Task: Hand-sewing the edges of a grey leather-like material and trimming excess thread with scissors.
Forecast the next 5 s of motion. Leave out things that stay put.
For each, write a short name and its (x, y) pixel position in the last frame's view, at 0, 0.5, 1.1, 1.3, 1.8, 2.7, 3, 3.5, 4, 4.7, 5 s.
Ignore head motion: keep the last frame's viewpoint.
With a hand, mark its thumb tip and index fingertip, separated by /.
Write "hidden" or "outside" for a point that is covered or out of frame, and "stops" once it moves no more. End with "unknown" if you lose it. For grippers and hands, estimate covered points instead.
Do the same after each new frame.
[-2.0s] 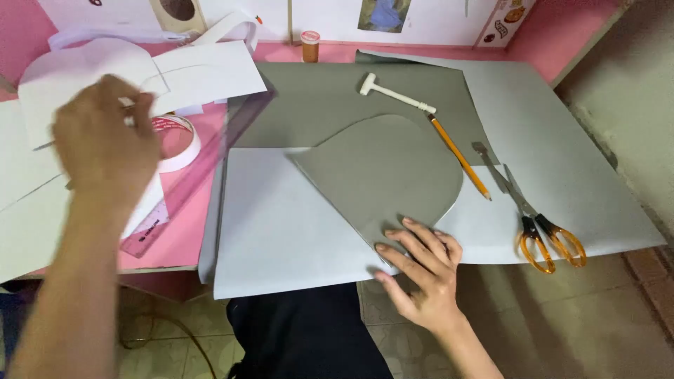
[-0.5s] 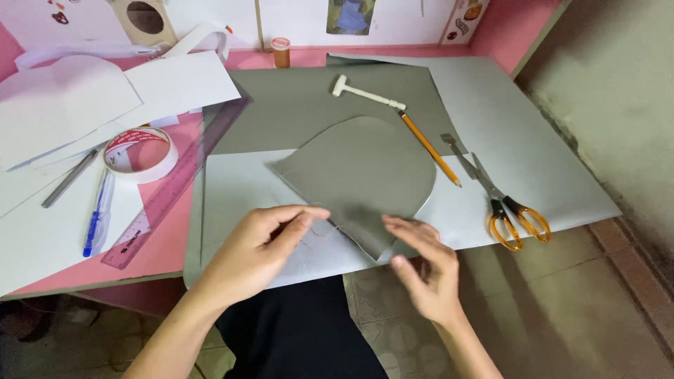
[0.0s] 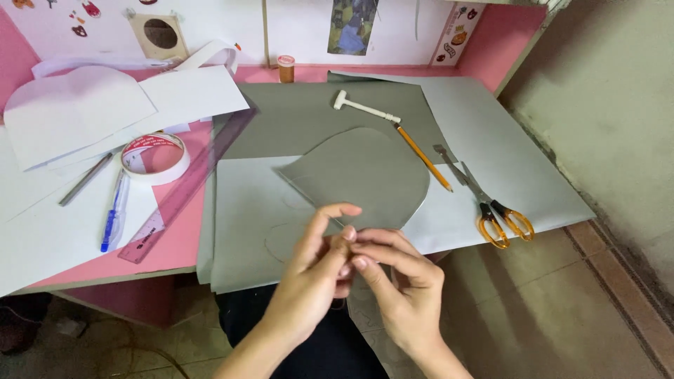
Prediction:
sewing needle with thread: (351, 248) (494, 189) (476, 179) (423, 187) (363, 195) (358, 208) (356, 209) (355, 210) (356, 211) (356, 212) (355, 204)
left hand: (352, 232)/(363, 217) (393, 336)/(428, 330) (393, 280)/(389, 270) (372, 256)/(364, 231) (365, 223)/(364, 216) (363, 218)/(348, 208) (361, 218)/(348, 213) (359, 217)/(348, 213) (360, 218)/(348, 215) (360, 217)/(348, 215) (336, 202)/(345, 203)
right hand: (356, 259)/(351, 249) (505, 188)/(496, 193) (477, 186)/(484, 185) (432, 188)/(423, 179) (370, 193)/(359, 191) (363, 205)/(365, 202) (361, 206)/(363, 204) (363, 207)/(364, 204) (364, 208)/(367, 205) (362, 210)/(365, 208) (361, 208)/(358, 201)

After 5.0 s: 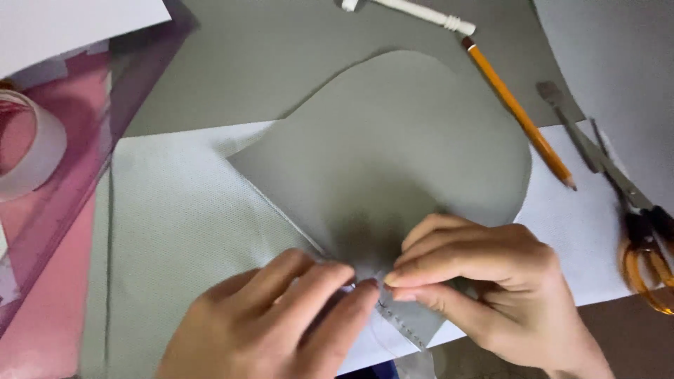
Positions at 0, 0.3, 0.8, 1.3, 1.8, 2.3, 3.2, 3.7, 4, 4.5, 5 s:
grey rounded leather piece: (388, 177) (397, 172) (408, 169) (412, 170) (413, 167) (406, 162) (371, 233) (375, 237) (377, 236) (378, 239) (380, 241)
sewing needle with thread: (383, 286) (386, 284) (422, 271) (439, 282) (456, 284) (436, 286) outside outside outside (438, 373) (440, 368)
left hand: (338, 289)/(359, 290) (343, 283)/(337, 312) (402, 308)/(398, 295) (406, 273)/(402, 299) (384, 266)/(375, 302) (374, 252)/(373, 294) outside outside outside outside outside
right hand: (398, 296)/(392, 282) (401, 292)/(386, 277) (440, 282)/(427, 261) (464, 270)/(451, 266) (483, 280)/(464, 283) (486, 284)/(448, 286) outside outside outside (444, 378)/outside outside

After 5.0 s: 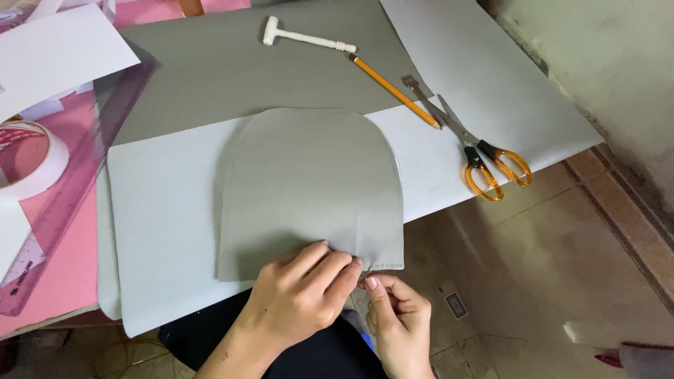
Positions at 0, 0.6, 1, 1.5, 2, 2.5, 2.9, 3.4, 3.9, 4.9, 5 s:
grey rounded leather piece: (313, 192) (312, 192) (313, 192) (314, 192) (315, 191) (321, 181) (315, 181) (315, 182) (314, 192) (306, 192) (302, 190)
sewing needle with thread: (369, 273) (371, 276) (370, 276) (366, 272) (377, 265) (390, 255) (387, 262) (384, 310) (403, 57) (384, 267) (384, 267)
left hand: (352, 259)/(350, 268) (349, 257)/(350, 269) (351, 256)/(347, 273) (353, 258)/(347, 273) (364, 255)/(354, 264) (370, 240)/(379, 228) (361, 242)/(380, 240) (353, 242)/(381, 244) (365, 252)/(379, 255) (362, 245)/(373, 244) (358, 238)/(372, 241)
right hand: (370, 281)/(359, 287) (376, 283)/(368, 291) (376, 282)/(368, 290) (370, 278)/(360, 287) (409, 267)/(392, 264) (390, 265)/(372, 255) (389, 272)/(378, 258) (374, 322)/(391, 341) (405, 51)/(402, 75) (457, 158)/(456, 157) (447, 238)/(431, 243)

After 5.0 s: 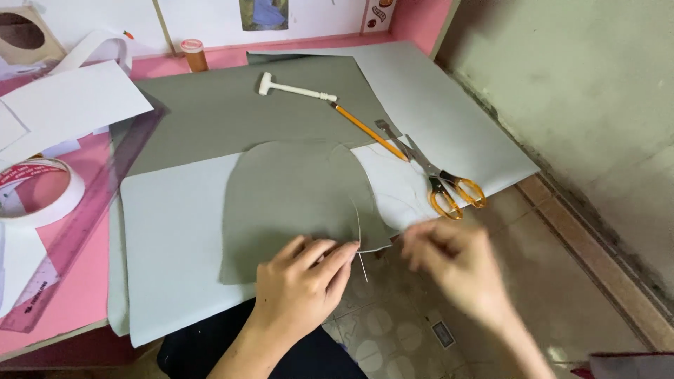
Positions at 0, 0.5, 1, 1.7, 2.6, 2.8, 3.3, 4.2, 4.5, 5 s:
sewing needle with thread: (364, 268) (360, 262) (360, 260) (361, 262) (364, 265) (362, 256) (358, 254) (366, 251) stops
left hand: (344, 247)/(355, 248) (349, 249)/(353, 249) (349, 252)/(353, 253) (352, 254)/(350, 256) (356, 251)/(351, 260) (357, 251)/(353, 259) (346, 249)/(341, 268) (345, 251)/(361, 250) (341, 249)/(355, 250) (352, 245)/(349, 254)
right hand: (416, 247)/(404, 252) (362, 264)/(355, 268) (361, 263)/(353, 270) (362, 269)/(352, 270) (366, 271)/(353, 261) (362, 271)/(348, 265) (365, 265)/(352, 264) (366, 259)/(359, 263) (373, 262)/(358, 268) (371, 266)/(358, 261)

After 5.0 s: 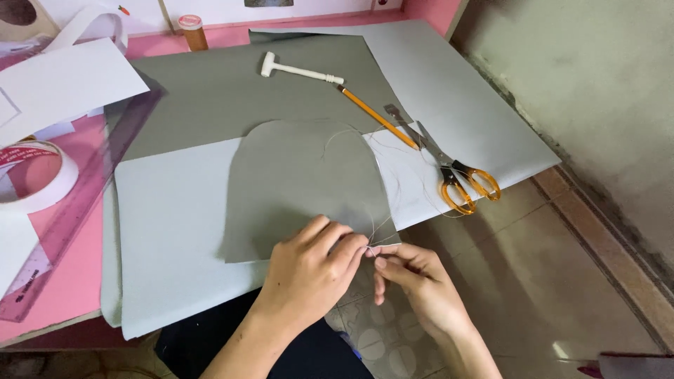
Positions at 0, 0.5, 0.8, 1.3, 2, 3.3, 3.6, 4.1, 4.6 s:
grey rounded leather piece: (307, 189) (306, 192) (300, 194) (289, 199) (290, 189) (295, 184) (294, 182) (297, 185) (311, 192)
sewing needle with thread: (372, 253) (372, 251) (372, 247) (365, 245) (365, 241) (357, 245) (356, 247) (402, 256) (456, 227)
left hand: (357, 240)/(354, 251) (348, 247)/(353, 255) (352, 243)/(355, 253) (347, 240)/(347, 254) (356, 241)/(346, 248) (343, 243)/(344, 244) (342, 234)/(340, 249) (379, 270)/(376, 220) (350, 244)/(361, 227)
right hand: (377, 262)/(363, 256) (364, 254)/(357, 263) (366, 253)/(361, 267) (368, 250)/(353, 253) (367, 250)/(357, 247) (361, 249)/(355, 257) (362, 253)/(353, 256) (419, 262)/(413, 264) (464, 226)/(460, 243)

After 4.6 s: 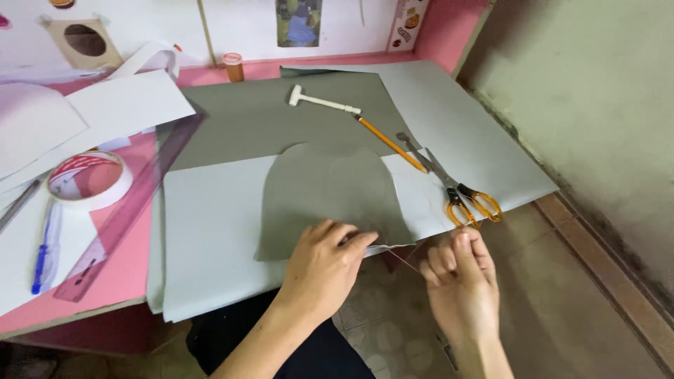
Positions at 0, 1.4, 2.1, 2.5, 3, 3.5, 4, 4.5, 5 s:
grey rounded leather piece: (332, 200) (311, 196) (310, 197) (318, 197) (308, 190) (308, 189) (304, 181) (306, 175) (306, 175)
sewing needle with thread: (455, 236) (398, 263) (379, 244) (366, 232) (374, 217) (383, 202) (364, 219) (353, 221) (359, 227)
left hand: (362, 249)/(373, 234) (340, 225)/(339, 221) (339, 224)/(347, 222) (346, 234)/(359, 231) (351, 230)/(353, 234) (350, 243)/(353, 241) (344, 236)/(345, 240) (345, 228)/(343, 233) (344, 229)/(342, 231)
right hand: (462, 235)/(459, 249) (403, 273)/(408, 287) (464, 290)/(471, 289) (373, 239)/(362, 241) (395, 275)/(394, 260) (388, 209)/(388, 187) (367, 218)/(366, 221) (365, 211)/(357, 218) (367, 224)/(368, 213)

